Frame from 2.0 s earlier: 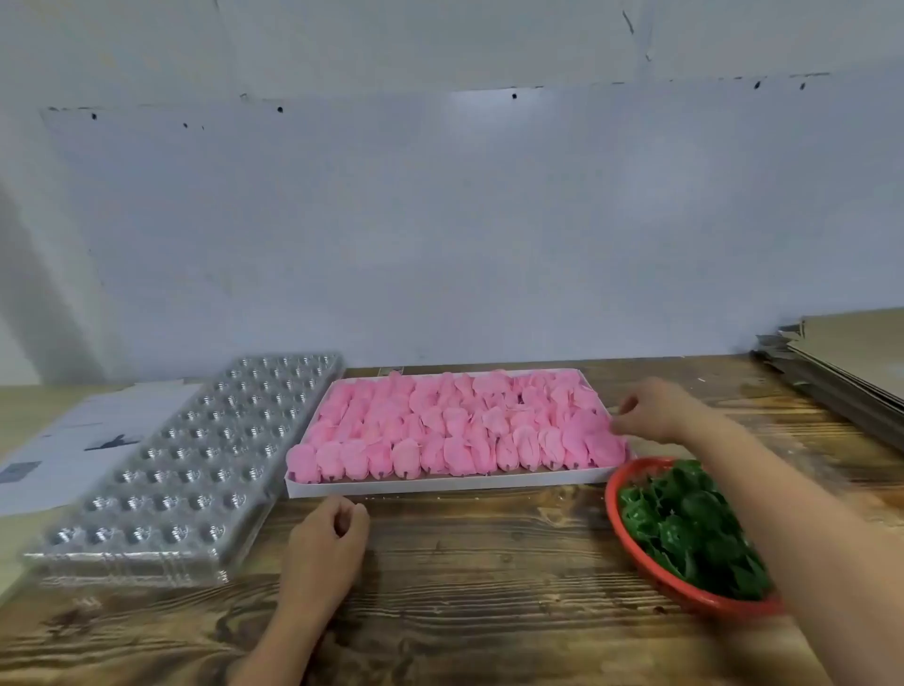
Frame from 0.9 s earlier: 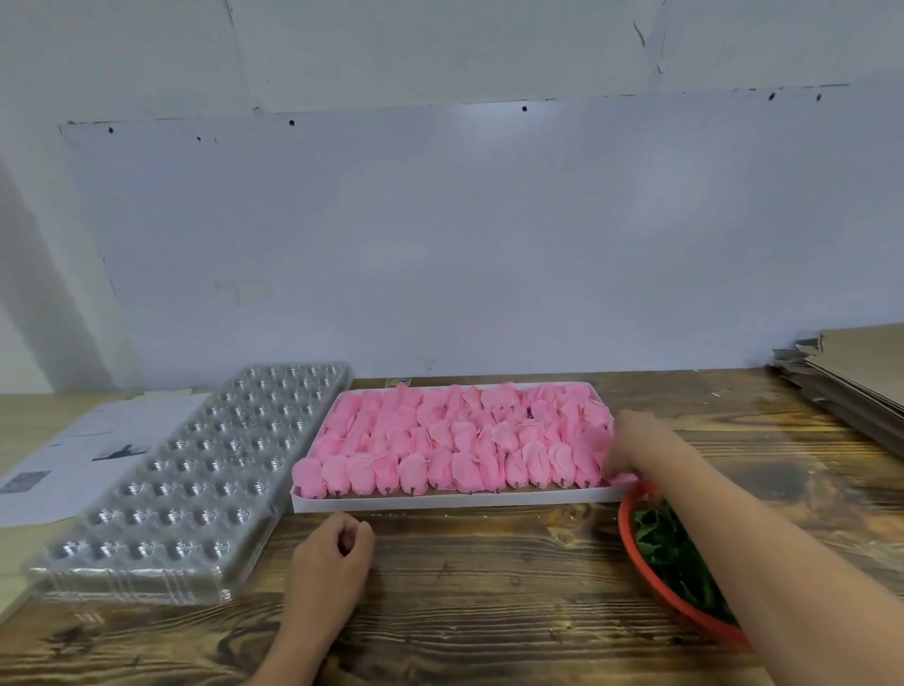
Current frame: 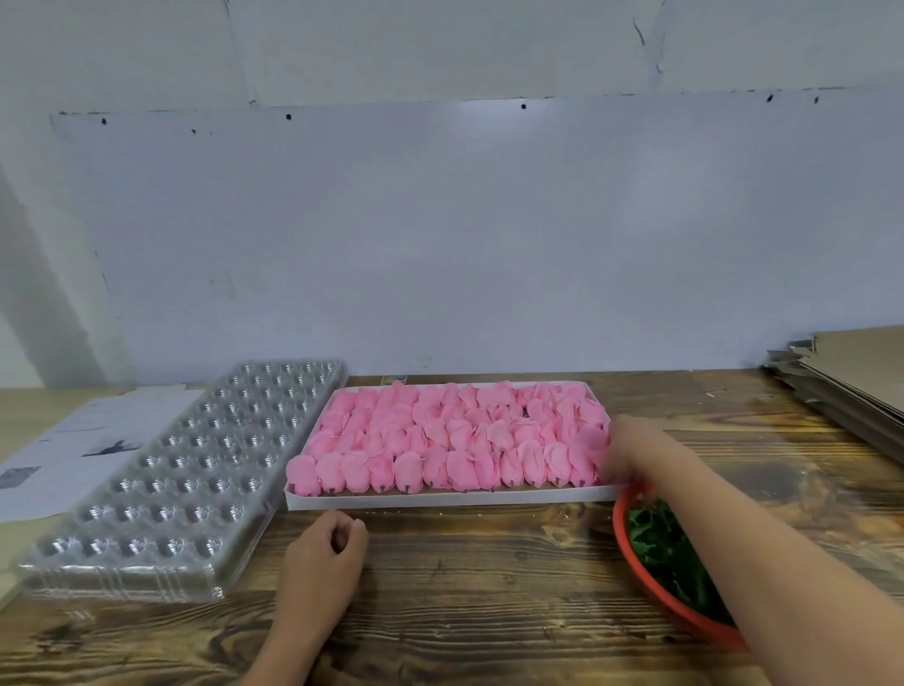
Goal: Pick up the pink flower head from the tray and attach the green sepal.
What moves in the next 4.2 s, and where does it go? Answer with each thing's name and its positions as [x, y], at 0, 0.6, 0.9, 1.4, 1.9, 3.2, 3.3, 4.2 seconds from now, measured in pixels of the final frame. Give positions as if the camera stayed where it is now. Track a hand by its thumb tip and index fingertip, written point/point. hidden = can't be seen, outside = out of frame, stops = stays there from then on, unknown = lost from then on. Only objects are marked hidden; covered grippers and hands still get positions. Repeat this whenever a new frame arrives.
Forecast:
pink rose flower head: [603, 458] [602, 454] [600, 429] [521, 448] [466, 488] [435, 521] [437, 517] [446, 516]
left hand: [357, 525]/[350, 552] [355, 525]/[349, 553] [354, 527]/[348, 555] [394, 520]/[393, 530] [462, 511]/[465, 518] [475, 516]/[482, 508] [479, 500]/[490, 503] [460, 482]/[483, 493]
right hand: [610, 475]/[616, 459] [611, 472]/[614, 467] [611, 450]/[617, 443] [511, 476]/[526, 444] [451, 525]/[469, 509] [446, 524]/[423, 522] [453, 524]/[427, 520] [441, 539]/[444, 525]

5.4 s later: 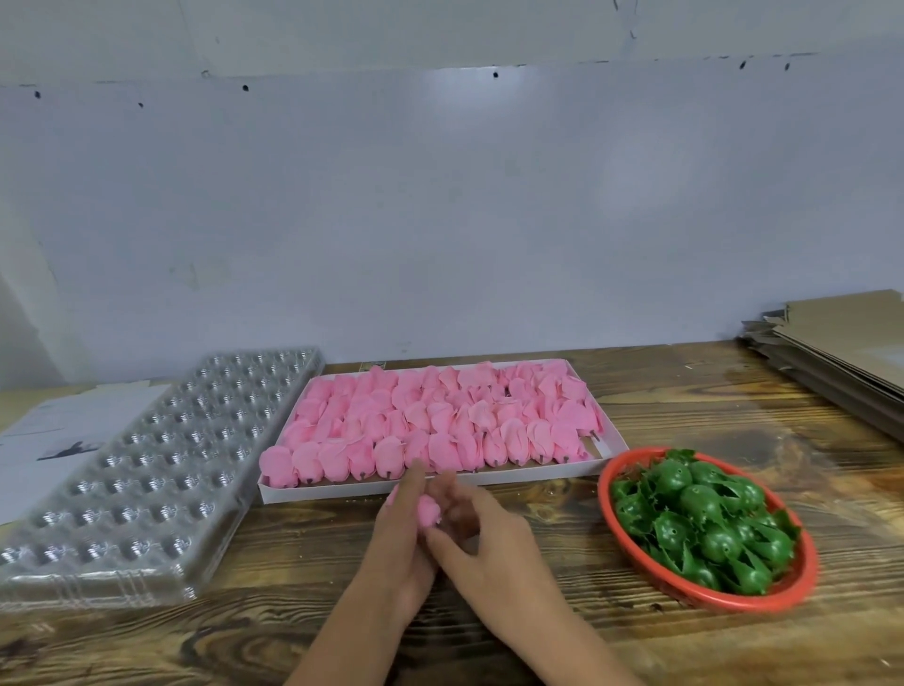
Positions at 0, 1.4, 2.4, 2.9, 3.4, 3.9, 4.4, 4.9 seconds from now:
green plastic sepal: hidden [650, 385] [442, 518] [440, 517] stops
left hand: [427, 462]/[455, 476] [399, 462]/[412, 460] [388, 456]/[410, 456] [396, 461]/[426, 457] [391, 462]/[435, 453] stops
right hand: [422, 526]/[429, 500] [629, 400]/[634, 370] [449, 529]/[444, 502] [433, 536]/[440, 508] [438, 542]/[442, 516] [441, 538]/[441, 523] [446, 531]/[443, 521] [428, 540]/[436, 501]

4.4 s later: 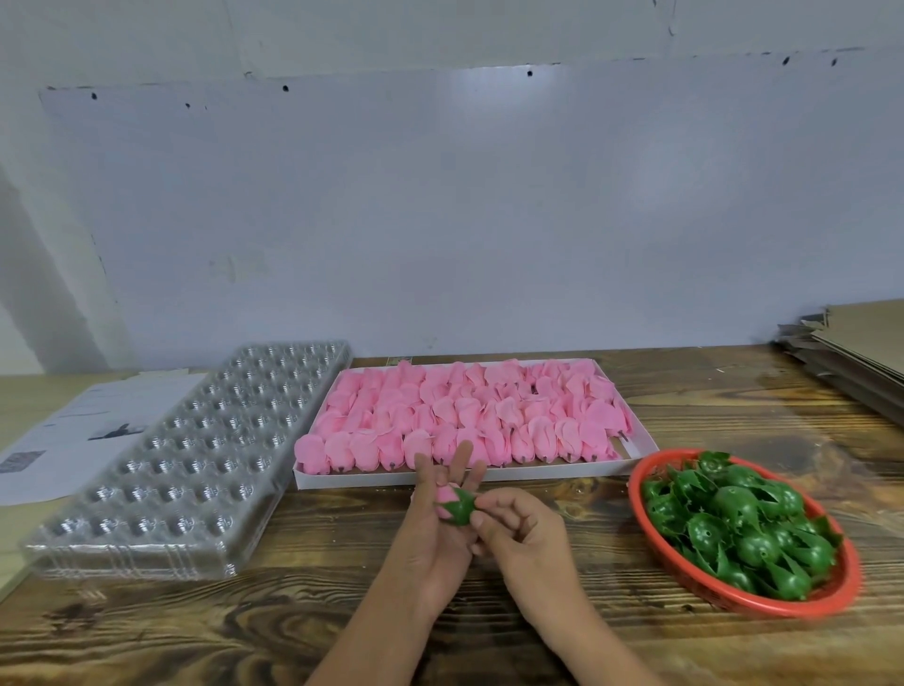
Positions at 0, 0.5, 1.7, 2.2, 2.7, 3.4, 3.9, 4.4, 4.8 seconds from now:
pink rose flower head: [446, 499] [449, 499] [471, 495] [473, 495] [473, 499] [475, 500] [485, 484] stops
green plastic sepal: [460, 506] [465, 504] [491, 489] [496, 487] [489, 491] [493, 495] [509, 484] [507, 483] [502, 493]
left hand: [420, 455]/[461, 446] [424, 454]/[465, 446] [460, 463]/[481, 474] [468, 467]/[489, 477] [471, 470]/[491, 480] [481, 475]/[497, 485] [487, 483]/[483, 463] [483, 489]/[475, 466] [481, 485]/[470, 466]
right hand: [475, 522]/[472, 512] [458, 530]/[466, 492] [486, 508]/[493, 481] [487, 504]/[497, 474] [497, 494]/[491, 470] [488, 508]/[485, 482] [504, 492]/[505, 469] [504, 497]/[504, 471] [504, 515]/[491, 475]

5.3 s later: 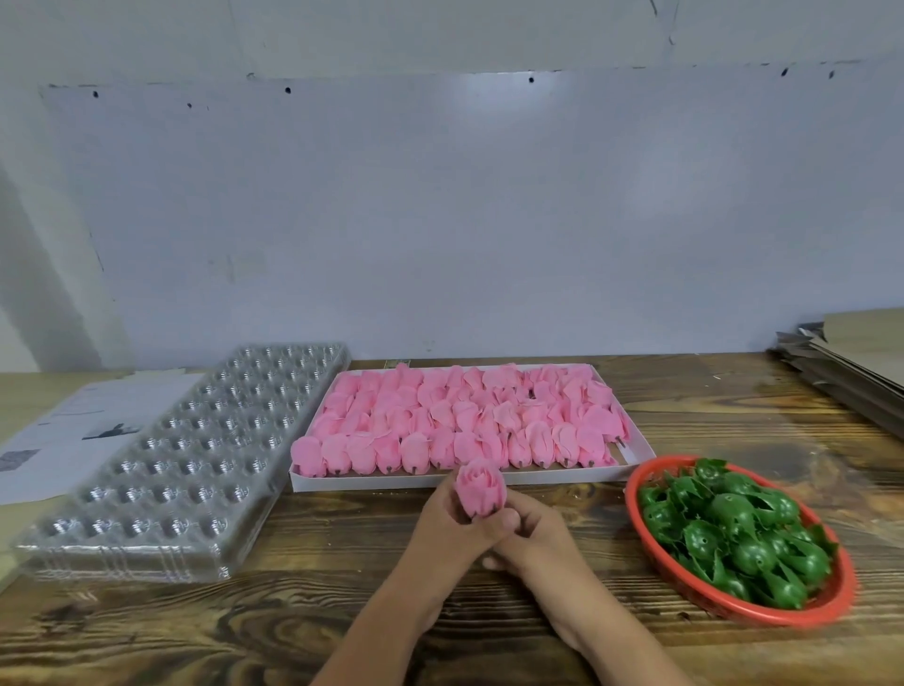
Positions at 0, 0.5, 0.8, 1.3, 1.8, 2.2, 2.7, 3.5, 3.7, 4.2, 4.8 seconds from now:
pink rose flower head: [480, 488] [474, 497] [472, 500] [472, 499] [476, 504] [474, 503] [470, 497] [474, 501] [483, 505] [472, 506] [475, 504]
left hand: [529, 516]/[501, 488] [526, 520]/[530, 506] [509, 512]/[519, 502] [514, 505]/[513, 499] [521, 501]/[535, 486] [513, 500]/[519, 485] [531, 525]/[520, 474] [535, 531]/[521, 473] [534, 520]/[527, 476] [518, 524]/[478, 446] [534, 530]/[508, 461]
right hand: [469, 523]/[455, 501] [474, 531]/[459, 510] [472, 544]/[459, 527] [499, 486]/[499, 479] [449, 502]/[454, 482] [443, 521]/[449, 491] [464, 491]/[466, 460] [463, 485]/[457, 465] [448, 501]/[444, 486] [437, 521]/[449, 482] [446, 486]/[447, 466]

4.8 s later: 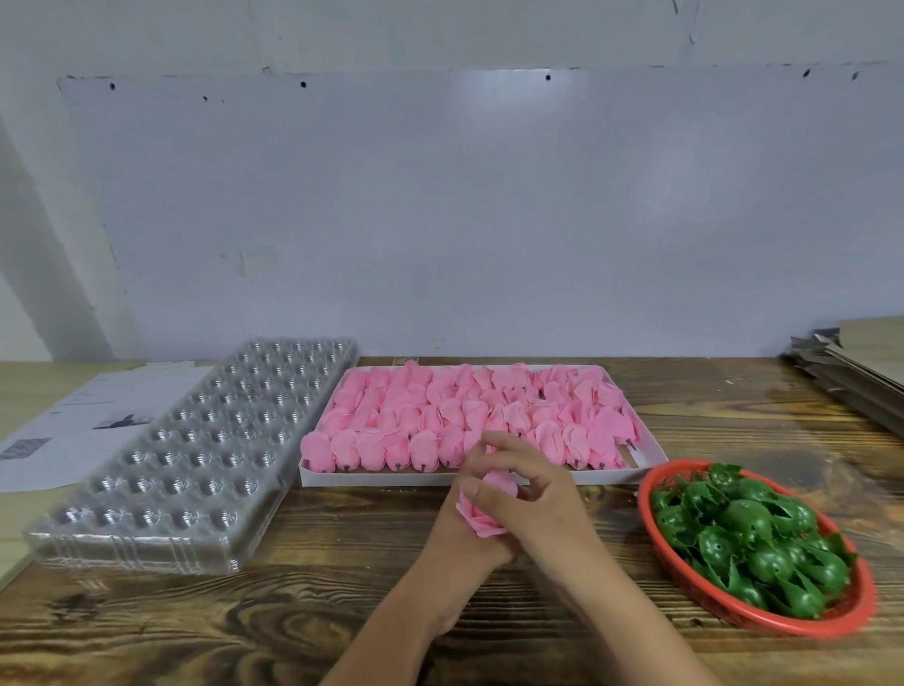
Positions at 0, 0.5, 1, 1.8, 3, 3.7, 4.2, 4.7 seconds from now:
pink rose flower head: [486, 504] [484, 505] [485, 504] [492, 502] [488, 501] [511, 480] [465, 477] [281, 361]
left hand: [545, 531]/[519, 461] [536, 515]/[489, 442] [543, 539]/[481, 436] [551, 530]/[497, 448] [546, 552]/[472, 435] [533, 516]/[513, 461] [481, 500]/[476, 480] [300, 377]/[283, 366]
right hand: [458, 485]/[459, 465] [449, 527]/[460, 478] [470, 504]/[471, 467] [450, 514]/[458, 472] [478, 515]/[478, 483] [505, 486]/[501, 463] [469, 481]/[480, 444] [488, 537]/[496, 478]

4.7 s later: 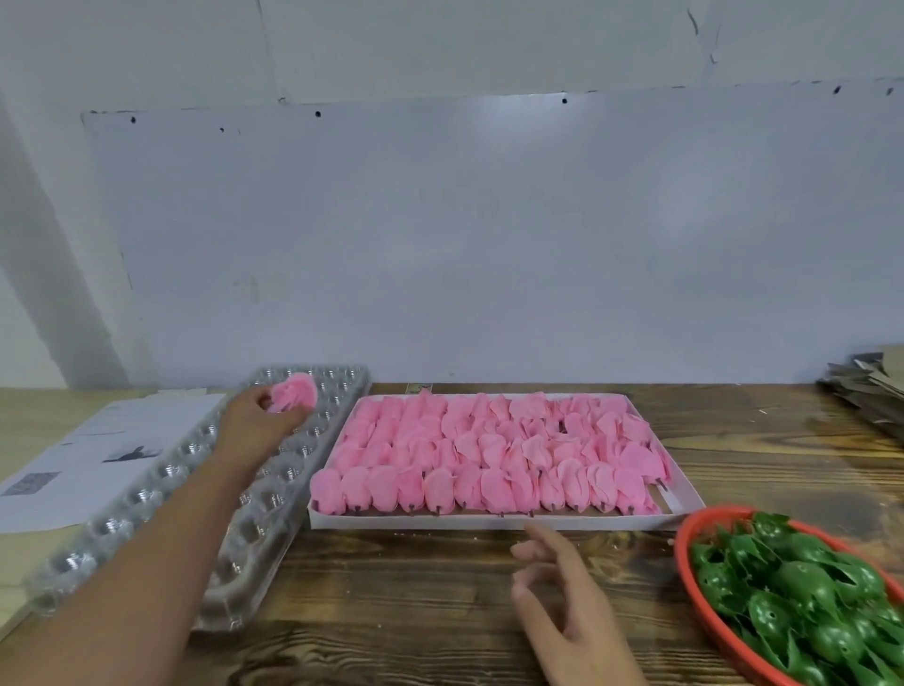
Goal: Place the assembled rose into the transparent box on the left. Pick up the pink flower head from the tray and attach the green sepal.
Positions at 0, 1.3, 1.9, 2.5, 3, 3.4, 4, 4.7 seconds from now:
pink rose flower head: [292, 395] [318, 419] [316, 416] [317, 423] stops
green plastic sepal: hidden [803, 582] [803, 582] [803, 582] [804, 581] [792, 531] [795, 586] hidden
left hand: [311, 410]/[294, 399] [319, 435]/[311, 445] [319, 425]/[285, 391] [424, 547]/[440, 521] [422, 550]/[441, 525] stops
right hand: [510, 596]/[519, 530] [503, 614]/[501, 535] [509, 602]/[510, 529] [770, 531]/[774, 509] [782, 599]/[777, 558] [765, 534]/[778, 535] [743, 524]/[766, 529] [633, 477]/[649, 474]

